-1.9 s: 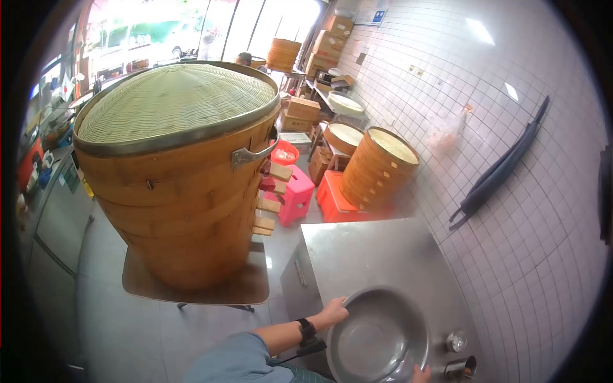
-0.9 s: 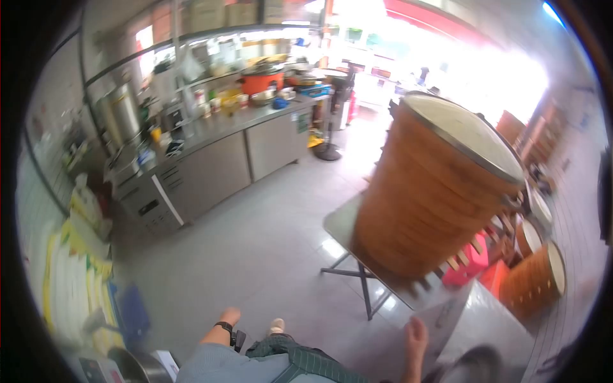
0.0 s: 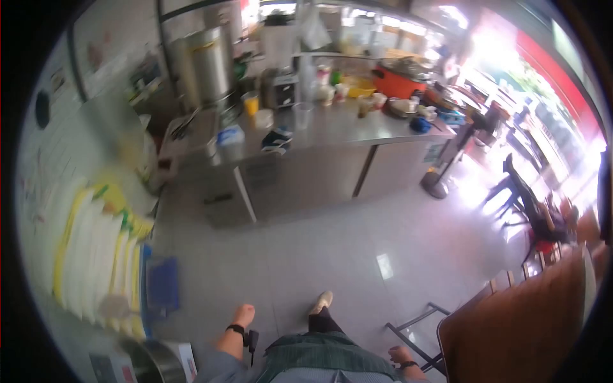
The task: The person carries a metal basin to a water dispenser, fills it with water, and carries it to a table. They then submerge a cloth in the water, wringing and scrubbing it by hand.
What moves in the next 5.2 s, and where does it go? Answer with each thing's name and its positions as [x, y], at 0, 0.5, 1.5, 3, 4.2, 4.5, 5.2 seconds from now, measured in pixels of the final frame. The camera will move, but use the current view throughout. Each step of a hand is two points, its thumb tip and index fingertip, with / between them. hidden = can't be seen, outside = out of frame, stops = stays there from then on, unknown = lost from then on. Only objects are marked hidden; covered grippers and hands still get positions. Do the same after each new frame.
left hand: [251, 308]/[251, 308] [247, 201]/[246, 197] unknown
right hand: [388, 351]/[388, 351] [374, 246]/[374, 245] unknown

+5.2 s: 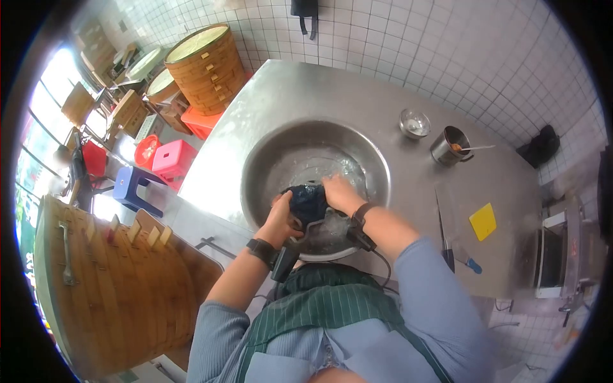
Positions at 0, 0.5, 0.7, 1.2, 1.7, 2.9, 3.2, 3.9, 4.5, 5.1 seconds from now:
dark blue cloth with pale trim: [306, 203] [294, 187] [298, 188] [305, 208] [290, 188] [286, 189] [324, 203] [290, 207] [322, 201] [333, 206]
left hand: [291, 191]/[290, 198] [291, 174]/[307, 173] [296, 180]/[310, 177] [290, 192]/[295, 195] [303, 183]/[311, 179] [316, 197]/[317, 182] [320, 199]/[328, 194] [306, 191]/[312, 188] [311, 190]/[316, 196] [300, 201]/[302, 183]
right hand: [324, 196]/[316, 186] [297, 176]/[293, 174] [302, 174]/[303, 168] [325, 224]/[311, 201] [291, 193]/[284, 178] [286, 198]/[279, 186] [319, 189]/[317, 185] [290, 190]/[288, 189] [325, 177]/[330, 181] [352, 197]/[348, 195]

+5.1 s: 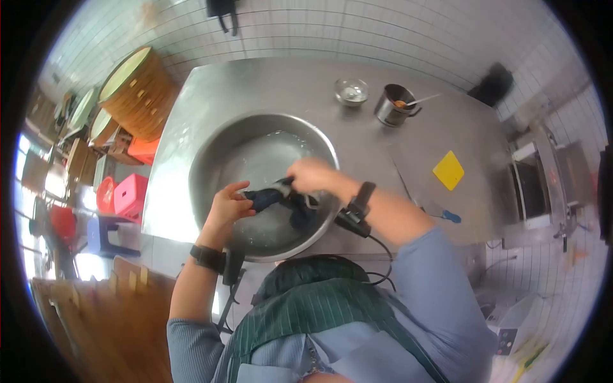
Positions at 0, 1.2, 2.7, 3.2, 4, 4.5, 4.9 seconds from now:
dark blue cloth with pale trim: [284, 199] [254, 182] [256, 192] [291, 178] [264, 208] [259, 209] [256, 205]
left hand: [249, 204]/[247, 185] [252, 180]/[261, 174] [246, 181]/[262, 179] [303, 199]/[297, 184] [267, 178]/[265, 171] [238, 192]/[230, 189] [244, 217]/[242, 210]
right hand: [299, 185]/[296, 183] [244, 166]/[249, 163] [248, 178]/[244, 176] [279, 163]/[269, 174] [272, 198]/[269, 181] [279, 202]/[280, 197] [275, 209]/[269, 196]

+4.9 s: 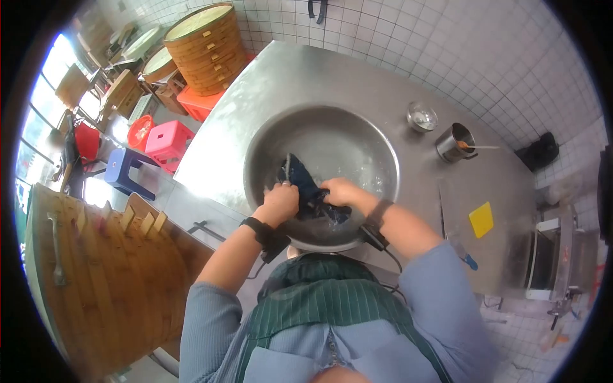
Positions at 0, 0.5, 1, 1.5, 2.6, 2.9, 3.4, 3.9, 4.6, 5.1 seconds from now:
dark blue cloth with pale trim: [306, 191] [333, 191] [322, 177] [324, 181] [299, 185] [317, 170] [333, 195] [319, 197] [315, 182] [313, 193]
left hand: [293, 200]/[291, 192] [322, 210]/[329, 204] [306, 178]/[300, 174] [303, 174]/[310, 169] [301, 175]/[314, 170] [323, 167]/[330, 164] [312, 186]/[309, 185] [305, 189]/[307, 193] [303, 179]/[311, 178] [313, 175]/[324, 177]
right hand: [324, 201]/[321, 188] [291, 192]/[280, 194] [331, 178]/[331, 162] [290, 176]/[282, 176] [297, 189]/[298, 172] [319, 161]/[322, 156] [349, 173]/[350, 161] [335, 200]/[333, 180] [315, 163]/[322, 158] [301, 182]/[301, 176]

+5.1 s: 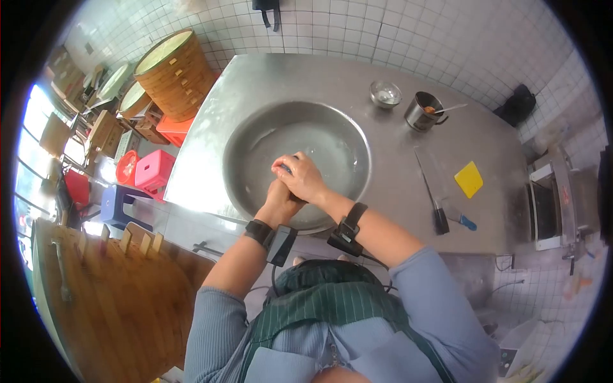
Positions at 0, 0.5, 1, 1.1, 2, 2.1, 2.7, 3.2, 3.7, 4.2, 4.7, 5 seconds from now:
dark blue cloth with pale trim: [289, 182] [308, 183] [305, 197] [300, 188] [280, 170] [301, 177] [293, 172] [311, 179] [304, 187] [310, 194] [304, 189] [305, 186]
left hand: [286, 166]/[297, 166] [296, 175]/[297, 179] [277, 173]/[274, 179] [265, 173]/[262, 179] [298, 180]/[301, 169] [295, 169]/[304, 166] [291, 159]/[304, 159] [290, 183]/[289, 187] [275, 205]/[273, 192] [275, 207]/[271, 193] [276, 205]/[274, 194] [279, 194]/[275, 190]
right hand: [274, 172]/[274, 167] [305, 155]/[304, 161] [326, 184]/[317, 180] [340, 161]/[335, 155] [271, 172]/[273, 166] [293, 155]/[294, 152] [285, 157]/[290, 153] [326, 162]/[325, 156] [335, 182]/[333, 177] [334, 182]/[333, 177] [331, 178]/[331, 172] [334, 177]/[334, 174]

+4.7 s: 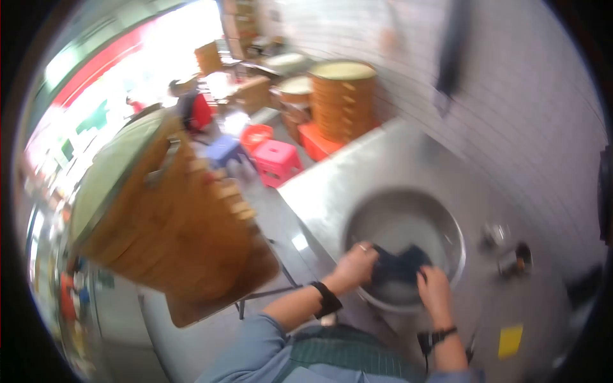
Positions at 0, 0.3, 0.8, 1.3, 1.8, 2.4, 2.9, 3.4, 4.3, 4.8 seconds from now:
dark blue cloth with pale trim: [397, 269] [400, 268] [403, 268] [401, 268] [407, 270] [408, 270] [409, 270] [407, 271] [384, 251] [401, 262]
left hand: [369, 266]/[374, 257] [379, 260]/[378, 255] [392, 254]/[394, 247] [392, 254]/[402, 242] [359, 219]/[373, 200] [397, 232]/[410, 221] [408, 249]/[419, 240] [411, 263]/[419, 255] [391, 254]/[396, 253] [392, 253]/[395, 254]
right hand: [422, 276]/[425, 270] [423, 275]/[425, 273] [424, 276]/[426, 276] [426, 276]/[427, 277] [426, 277]/[426, 279] [425, 278]/[424, 280] [425, 279]/[425, 282] [425, 279]/[425, 280] [378, 252]/[383, 245] [414, 252]/[421, 250]

